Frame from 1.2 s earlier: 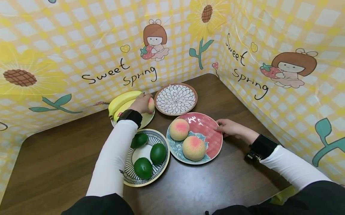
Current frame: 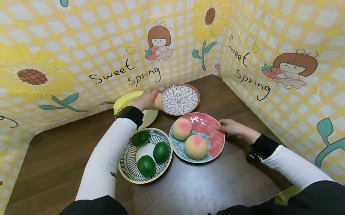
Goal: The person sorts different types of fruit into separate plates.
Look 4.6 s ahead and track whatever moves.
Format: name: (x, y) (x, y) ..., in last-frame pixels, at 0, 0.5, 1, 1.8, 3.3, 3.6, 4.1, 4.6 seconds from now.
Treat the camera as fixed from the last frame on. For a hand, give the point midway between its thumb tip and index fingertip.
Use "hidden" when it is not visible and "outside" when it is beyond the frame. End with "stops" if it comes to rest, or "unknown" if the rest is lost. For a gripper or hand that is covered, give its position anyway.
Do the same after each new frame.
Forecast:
peach: (158, 101) (177, 97) (199, 107) (208, 125) (207, 128) (208, 128) (204, 130) (204, 130)
left hand: (155, 99) (175, 96) (198, 107) (207, 125) (206, 129) (207, 127) (191, 104) (129, 89)

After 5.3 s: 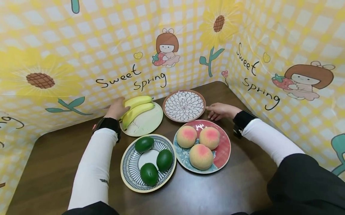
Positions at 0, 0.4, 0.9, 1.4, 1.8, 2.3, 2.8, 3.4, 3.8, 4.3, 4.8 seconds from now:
yellow banana: (136, 101) (136, 101) (139, 100) (140, 95) (154, 89) (182, 94) (192, 104) (193, 104) (192, 104) (192, 104) (189, 108)
left hand: (123, 102) (123, 104) (128, 102) (128, 98) (142, 92) (170, 96) (180, 107) (181, 107) (181, 108) (181, 106) (164, 95)

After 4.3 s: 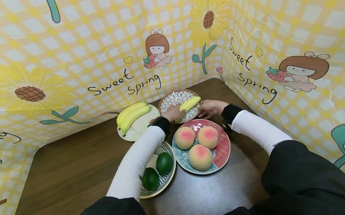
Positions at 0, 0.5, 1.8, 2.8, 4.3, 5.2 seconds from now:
yellow banana: (133, 116) (133, 116) (137, 114) (176, 99) (180, 104) (179, 106)
left hand: (178, 106) (159, 97) (132, 115) (167, 101) (167, 104) (123, 100)

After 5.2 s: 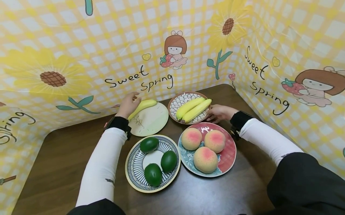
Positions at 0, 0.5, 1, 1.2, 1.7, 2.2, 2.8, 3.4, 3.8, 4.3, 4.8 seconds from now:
yellow banana: (141, 106) (141, 106) (142, 105) (143, 105) (143, 104) (152, 95) (184, 95) (187, 98) stops
left hand: (135, 96) (130, 103) (133, 107) (134, 108) (132, 107) (143, 100) (173, 99) (177, 100) stops

